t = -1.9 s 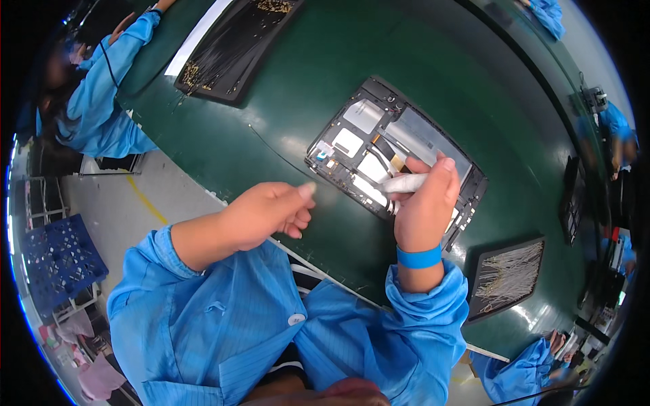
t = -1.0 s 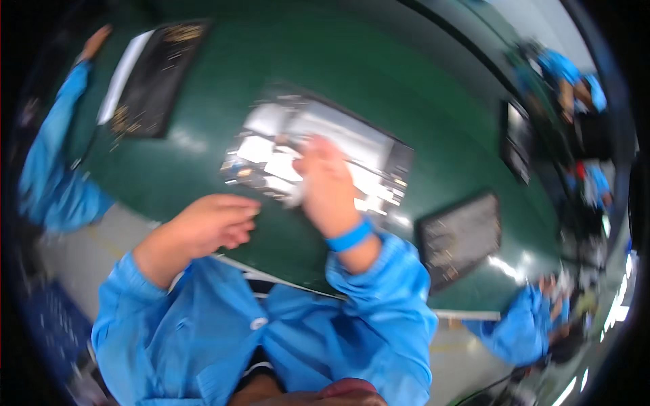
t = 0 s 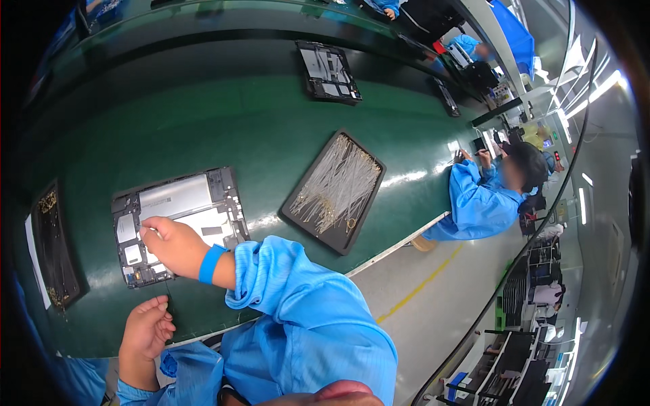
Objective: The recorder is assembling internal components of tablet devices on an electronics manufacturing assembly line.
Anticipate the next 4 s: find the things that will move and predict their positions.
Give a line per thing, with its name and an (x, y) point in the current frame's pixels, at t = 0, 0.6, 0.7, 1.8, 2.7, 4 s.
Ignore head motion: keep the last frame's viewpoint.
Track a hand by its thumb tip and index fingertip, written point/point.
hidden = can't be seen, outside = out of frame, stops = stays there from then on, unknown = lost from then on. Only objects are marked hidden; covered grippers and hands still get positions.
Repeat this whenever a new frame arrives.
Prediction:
white tape-wrapped pressing tool: (175, 258) (186, 253) (186, 253) hidden (328, 254) (247, 244)
thin black antenna cable: (166, 284) (156, 267) (156, 268) (150, 216) stops
left hand: (161, 304)/(165, 299) (166, 288)/(175, 286) (166, 288)/(176, 286) (140, 286)/(161, 285) (212, 298)/(219, 272) (202, 275)/(201, 265)
right hand: (143, 234)/(145, 224) (149, 240)/(156, 234) (149, 241)/(155, 234) (325, 219)/(339, 216) (305, 252)/(307, 245) (260, 211)/(251, 208)

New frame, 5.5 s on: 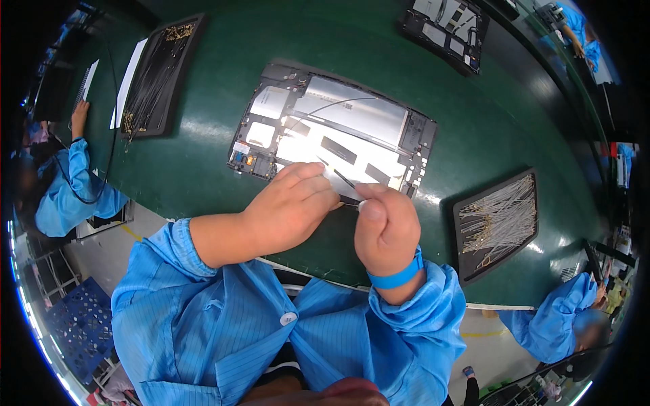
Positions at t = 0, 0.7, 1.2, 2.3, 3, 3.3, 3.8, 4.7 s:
white tape-wrapped pressing tool: (364, 206) (419, 232) (407, 252) (389, 44) (333, 71) (271, 231) (275, 237) (282, 246)
open tablet chassis: (334, 139) (334, 139) (324, 148) outside stops
open tablet chassis: (445, 28) (445, 28) (445, 28) outside (333, 0) (255, 64) (317, 182) (335, 147)
thin gray antenna cable: (343, 204) (333, 172) hidden hidden hidden hidden hidden hidden
left hand: (326, 208)/(335, 199) (280, 175)/(286, 164) (234, 117)/(226, 113) (253, 86)/(251, 76) (253, 82)/(261, 78) (234, 96)/(259, 91) (268, 138)/(289, 160) (151, 77)/(149, 79)
right hand: (359, 202)/(365, 192) (451, 203)/(440, 193) (416, 205)/(396, 208) outside/(389, 8) (347, 26)/(337, 39) (243, 184)/(250, 178) (238, 259)/(247, 254) (254, 210)/(254, 203)

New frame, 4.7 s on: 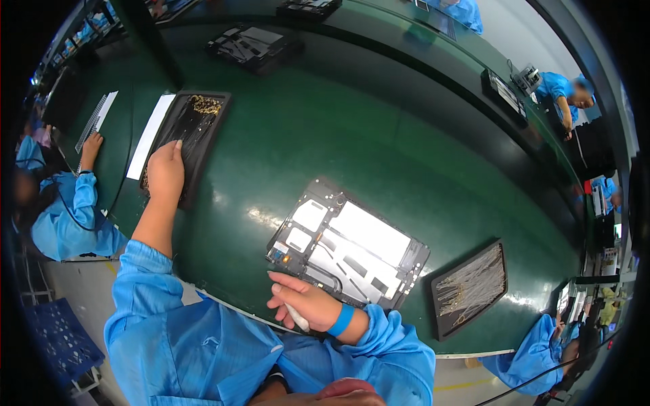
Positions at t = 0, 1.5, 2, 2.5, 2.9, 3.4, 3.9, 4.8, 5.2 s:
white tape-wrapped pressing tool: (296, 315) (345, 309) (348, 270) (342, 271) (337, 278) (351, 259) (349, 261) (331, 234) hidden
thin black antenna cable: (185, 134) (248, 262) (253, 255) (254, 256) (254, 257) (266, 257) (282, 258) (309, 259) (338, 217)
left hand: (179, 143)/(174, 143) (307, 276)/(311, 269) (304, 271)/(312, 263) unknown
right hand: (275, 286)/(268, 278) (338, 278)/(330, 274) (371, 256)/(372, 241) (358, 266)/(365, 250) (324, 263)/(325, 257) (379, 237)/(365, 232) (373, 239)/(365, 227) (323, 233)/(326, 221) (384, 245)/(382, 240)

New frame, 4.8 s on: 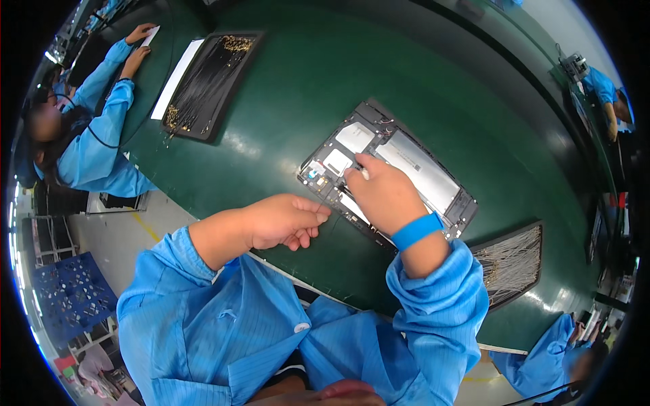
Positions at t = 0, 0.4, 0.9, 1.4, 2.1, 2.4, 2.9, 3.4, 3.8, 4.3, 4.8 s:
white tape-wrapped pressing tool: (365, 175) hidden hidden hidden (382, 299) (400, 300) (402, 298) (398, 298) (422, 268) (417, 257) (420, 256)
thin black antenna cable: (336, 198) (374, 152) stops
thin gray antenna cable: hidden hidden hidden (485, 279) (359, 289) (389, 267) (389, 256) (389, 263) (386, 222) (383, 219) (387, 211)
left hand: (324, 219)/(329, 218) (302, 198)/(313, 206) (298, 187)/(317, 201) (297, 186)/(318, 201) (342, 290)/(360, 280) (371, 268)/(376, 259) (365, 255)/(380, 247) (373, 261)/(383, 254) (369, 250)/(385, 243) stops
right hand: (356, 171)/(360, 162) (423, 195)/(420, 191) (473, 296)/(479, 298) (475, 293)/(486, 284) (364, 298)/(379, 251) (401, 273)/(422, 237) (402, 261)/(406, 247) (400, 265)/(405, 250) (458, 252)/(468, 238) (446, 261)/(463, 241) (448, 257)/(462, 238)

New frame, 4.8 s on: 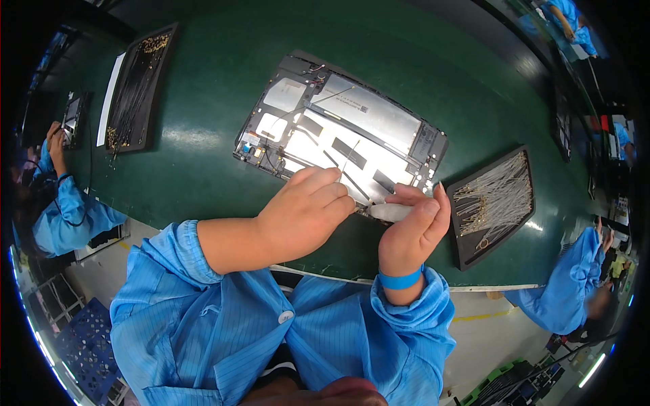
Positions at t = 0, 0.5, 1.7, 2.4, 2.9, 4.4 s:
white tape-wrapped pressing tool: (392, 212) hidden (403, 233) (361, 179) (358, 164) hidden
open tablet chassis: (342, 136) (342, 136) (351, 111) outside stops
left hand: (338, 214)/(351, 202) (325, 206)/(341, 196) (229, 95)/(224, 86) (251, 102)/(247, 92) (256, 105)/(252, 95) unknown
right hand: (423, 207)/(436, 183) (354, 198)/(368, 176) (405, 181)/(385, 206) (370, 130)/(356, 129) (374, 118)/(355, 119) unknown

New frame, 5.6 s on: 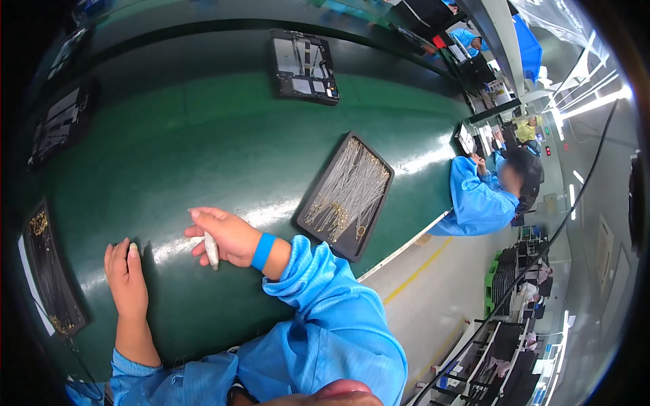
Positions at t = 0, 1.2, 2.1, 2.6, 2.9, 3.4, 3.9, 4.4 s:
white tape-wrapped pressing tool: (211, 249) (215, 241) (253, 122) (253, 102) (185, 205) (221, 338) (232, 344) (224, 340)
open tablet chassis: (305, 67) (305, 67) (252, 65) (247, 56) (169, 131) (196, 273) (199, 264) (199, 264)
thin black antenna cable: hidden hidden hidden hidden hidden hidden (54, 265) (83, 284)
left hand: (130, 252)/(126, 242) (138, 248)/(132, 239) (148, 243)/(139, 235) (162, 244)/(141, 234) (134, 237)/(129, 229) (148, 260)/(156, 255) (55, 271)/(56, 277) (84, 298)/(80, 297)
right hand: (195, 211)/(191, 215) (202, 204)/(196, 206) (264, 91)/(250, 99) (260, 74)/(250, 84) (176, 157)/(173, 177) (212, 360)/(208, 352) (200, 345)/(206, 345) (188, 338)/(195, 340)

